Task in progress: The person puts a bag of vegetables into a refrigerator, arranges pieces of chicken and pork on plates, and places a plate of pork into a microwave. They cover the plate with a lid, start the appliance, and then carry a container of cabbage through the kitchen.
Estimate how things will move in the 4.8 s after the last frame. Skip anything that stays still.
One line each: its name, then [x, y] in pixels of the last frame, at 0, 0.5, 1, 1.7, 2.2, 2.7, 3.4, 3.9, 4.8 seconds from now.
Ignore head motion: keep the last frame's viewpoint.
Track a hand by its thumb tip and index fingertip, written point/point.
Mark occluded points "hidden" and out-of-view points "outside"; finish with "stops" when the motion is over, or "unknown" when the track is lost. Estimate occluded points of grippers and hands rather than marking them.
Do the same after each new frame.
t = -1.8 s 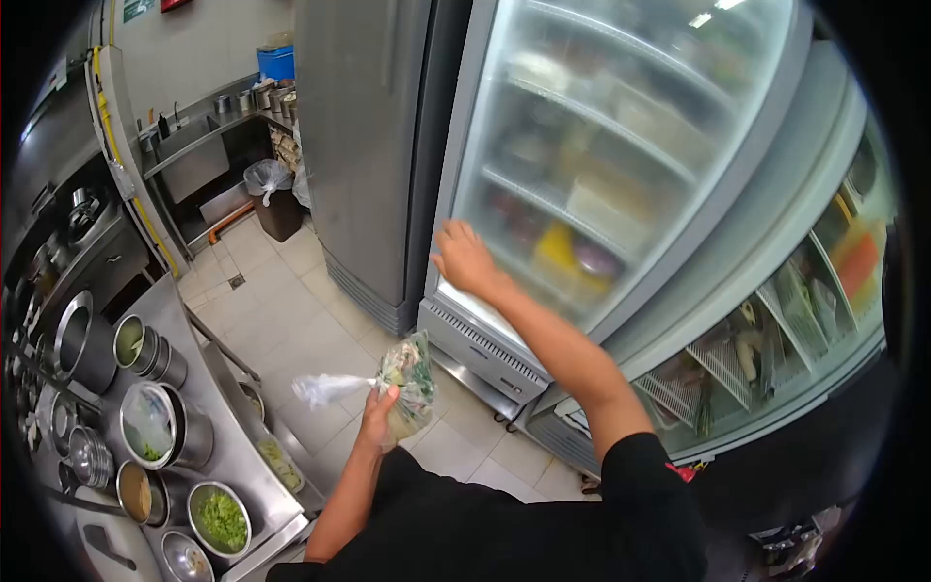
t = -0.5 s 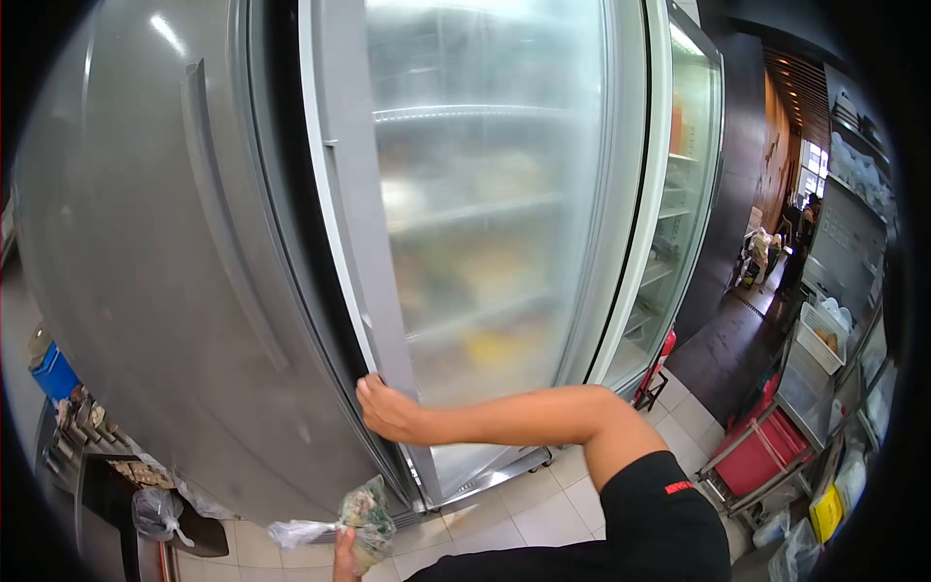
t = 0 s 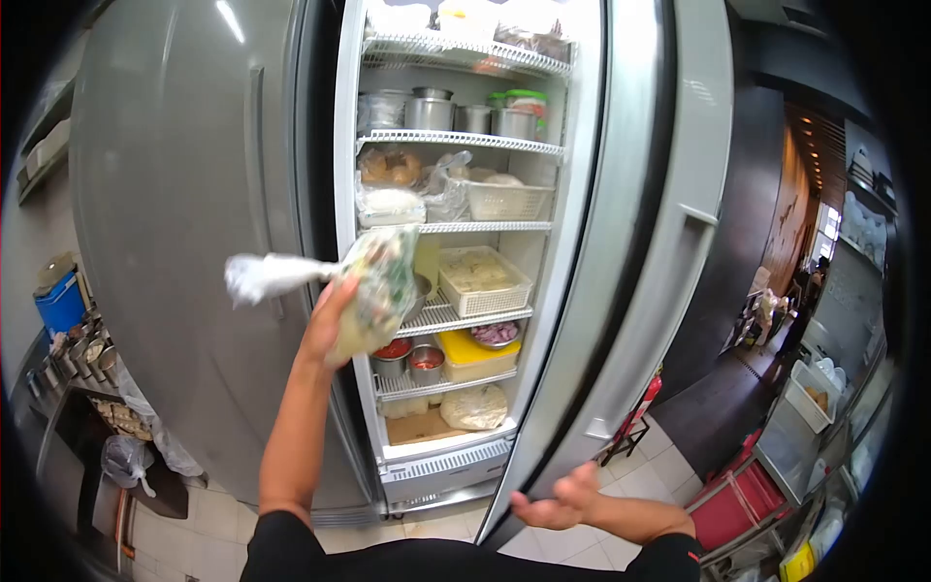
clear plastic bag of vegetables: [372, 291] [457, 68] [444, 13] [490, 66] [507, 166] [483, 167] hidden hidden hidden
glass refrigerator door: [618, 262] [698, 226] [701, 223] [684, 247] [682, 282] [690, 298] [692, 340] [547, 295] [610, 314]
left hand: [351, 278]/[375, 263] [459, 38]/[464, 49] outside/[462, 1] [495, 48]/[504, 59] [518, 154]/[519, 161] [478, 153]/[479, 151] [547, 419]/[549, 408] [453, 536]/[468, 511] [542, 513]/[548, 496]
right hand: [516, 506]/[544, 499] [707, 439]/[740, 418] [748, 421]/[761, 423] [758, 406]/[760, 412] [758, 401]/[758, 410] [762, 437]/[766, 439] [723, 444]/[733, 443] [462, 415]/[527, 406] [591, 401]/[596, 412]

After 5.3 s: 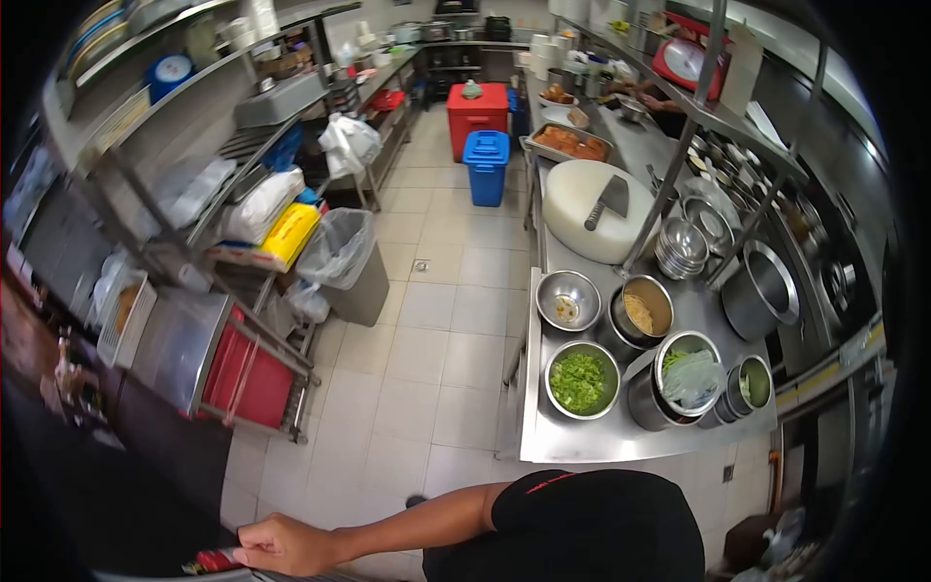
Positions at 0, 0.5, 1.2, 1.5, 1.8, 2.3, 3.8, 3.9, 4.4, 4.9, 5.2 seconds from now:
left hand: [372, 538]/[350, 540] [298, 425]/[284, 411] [354, 267]/[347, 266] [384, 207]/[374, 210] [417, 142]/[417, 139] [439, 113]/[438, 120] [540, 96]/[543, 99] [540, 96]/[543, 99] [541, 97]/[541, 101] [541, 96]/[542, 101] [550, 83]/[556, 71]
right hand: [239, 557]/[270, 555] [243, 296]/[255, 301] [378, 123]/[386, 120] [429, 99]/[433, 97] [476, 87]/[481, 87] [493, 59]/[496, 61] [557, 102]/[571, 95] [557, 101]/[571, 94] [557, 103]/[570, 97] [566, 95]/[577, 85] [574, 83]/[570, 88]

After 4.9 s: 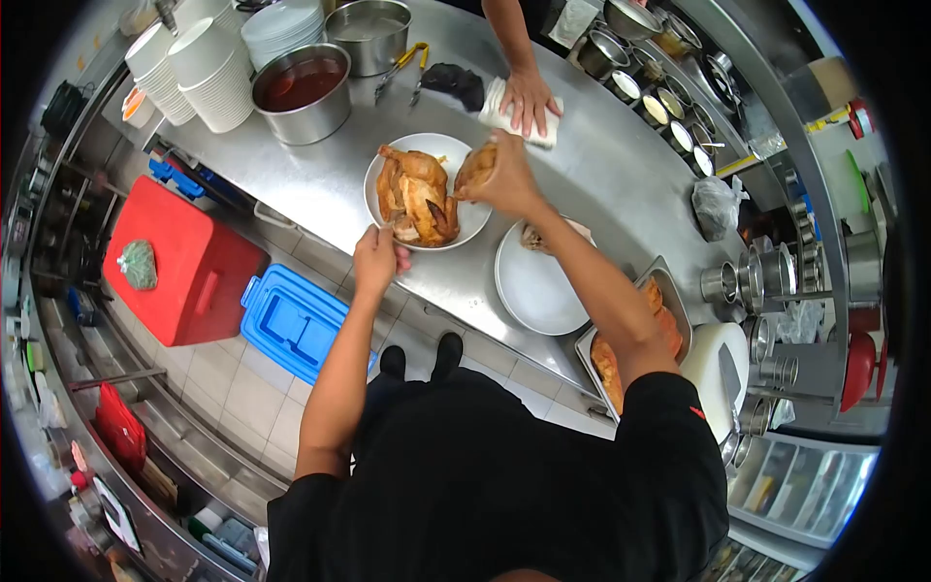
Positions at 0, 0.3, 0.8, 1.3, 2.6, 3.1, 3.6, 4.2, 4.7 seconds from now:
roast chicken half: [423, 195] [423, 195] [423, 195] [423, 195] [439, 204] stops
thick brown-skinned pork piece: [476, 169] [538, 213] [549, 279] [549, 251] stops
pale pork belly slice: [388, 186] [388, 186] [388, 186] [388, 186] [401, 170] [378, 161] [573, 277] [583, 263] [587, 278]
left hand: [390, 227]/[397, 232] [520, 258]/[502, 189] [541, 293]/[545, 255] [538, 270]/[543, 230] [413, 187]/[387, 167] [367, 148]/[374, 148] [548, 281]/[540, 250] [526, 306]/[507, 265] [542, 318]/[541, 279]
right hand: [474, 183]/[490, 132] [579, 195]/[542, 196] [603, 275]/[578, 283] [559, 213]/[562, 203] [441, 154]/[453, 148] [422, 137]/[430, 144] [576, 301]/[582, 286] [579, 256]/[589, 265] [654, 322]/[672, 289]

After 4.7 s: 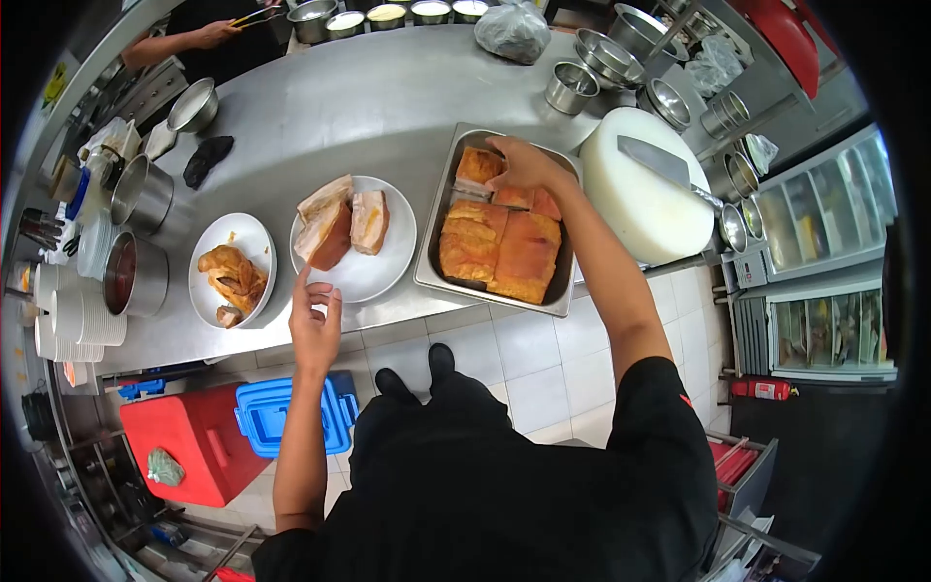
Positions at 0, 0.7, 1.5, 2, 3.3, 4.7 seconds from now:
short pork belly chunk: [477, 169] [484, 157] [347, 266] [343, 273] [333, 277] [333, 277]
oblong pork belly chunk: [512, 194] [512, 194] [512, 194] [512, 194] [501, 181] [394, 234]
left hand: [337, 294]/[308, 267] [326, 289]/[307, 281] [309, 281]/[302, 276] [309, 285]/[294, 268] [305, 328]/[291, 316] [363, 226]/[339, 178]
right hand: [493, 188]/[488, 141] [477, 171]/[480, 132] [325, 288]/[366, 253] [334, 301]/[360, 267] [514, 192]/[491, 152] [387, 232]/[412, 216]

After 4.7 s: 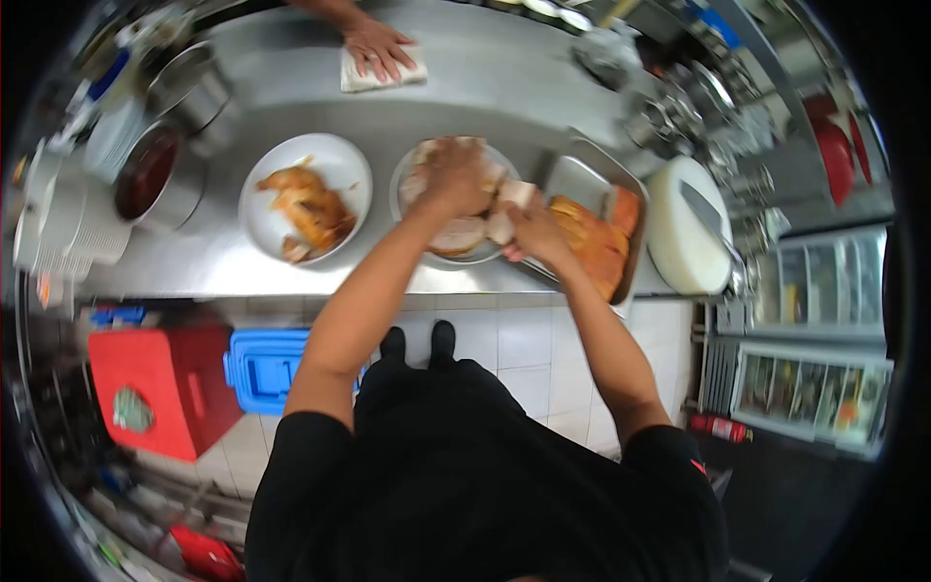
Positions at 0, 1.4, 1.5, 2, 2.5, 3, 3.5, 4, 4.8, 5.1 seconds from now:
oblong pork belly chunk: [512, 210] [506, 227] stops
rectangular steel tray of pork: [589, 226] [602, 235] [602, 242] [635, 332] [702, 408] [737, 376] [754, 319] [741, 278] [733, 252] [721, 246]
plastic container of chopped cabbage: hidden hidden hidden hidden [685, 257] [685, 257] [685, 257] [686, 261] [708, 295] [717, 308]
left hand: [487, 193]/[472, 138] [488, 363]/[492, 348] [485, 373]/[489, 360] [575, 324]/[583, 328] [684, 400]/[681, 398] [727, 363]/[722, 361] [742, 322]/[732, 320] [713, 279]/[704, 284] [722, 318]/[718, 314] [727, 331]/[723, 326]
right hand: [511, 206]/[526, 198] [578, 278]/[574, 278] [583, 287]/[578, 285] [629, 378]/[628, 375] [680, 450]/[681, 441] [726, 410]/[726, 403] [758, 347]/[756, 342] [750, 295]/[748, 291] [739, 261]/[738, 260] [726, 252]/[723, 250]

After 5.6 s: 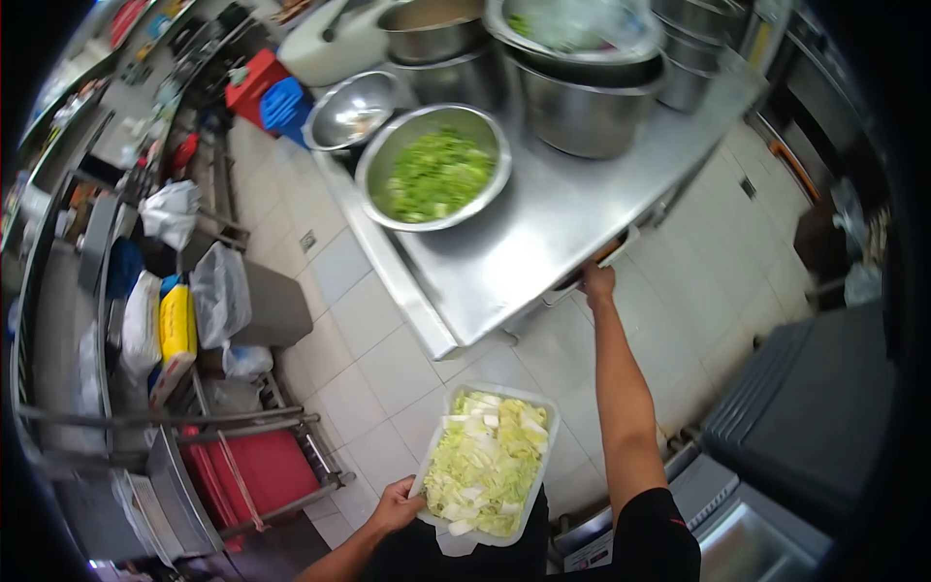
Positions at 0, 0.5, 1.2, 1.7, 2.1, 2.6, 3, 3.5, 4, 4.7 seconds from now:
rectangular steel tray of pork: [596, 262] [576, 246] [545, 225] [545, 225] [545, 225] hidden hidden hidden hidden hidden
plastic container of chopped cabbage: [486, 464] [413, 449] [294, 222] [415, 184] [449, 183] [347, 137] hidden hidden hidden hidden
left hand: [424, 499]/[432, 488] [364, 482]/[369, 475] [270, 262]/[273, 257] [305, 224]/[307, 217] [297, 224]/[303, 213] [244, 206]/[247, 201] [213, 157]/[211, 154] [243, 76]/[247, 75] [272, 28]/[276, 31] [273, 16]/[278, 16]
right hand: [585, 260]/[585, 264] [596, 395]/[599, 386] [309, 253]/[315, 251] [412, 210]/[417, 209] [449, 198]/[451, 197] [301, 186]/[306, 187] [229, 94]/[230, 94] [266, 16]/[268, 17] outside outside

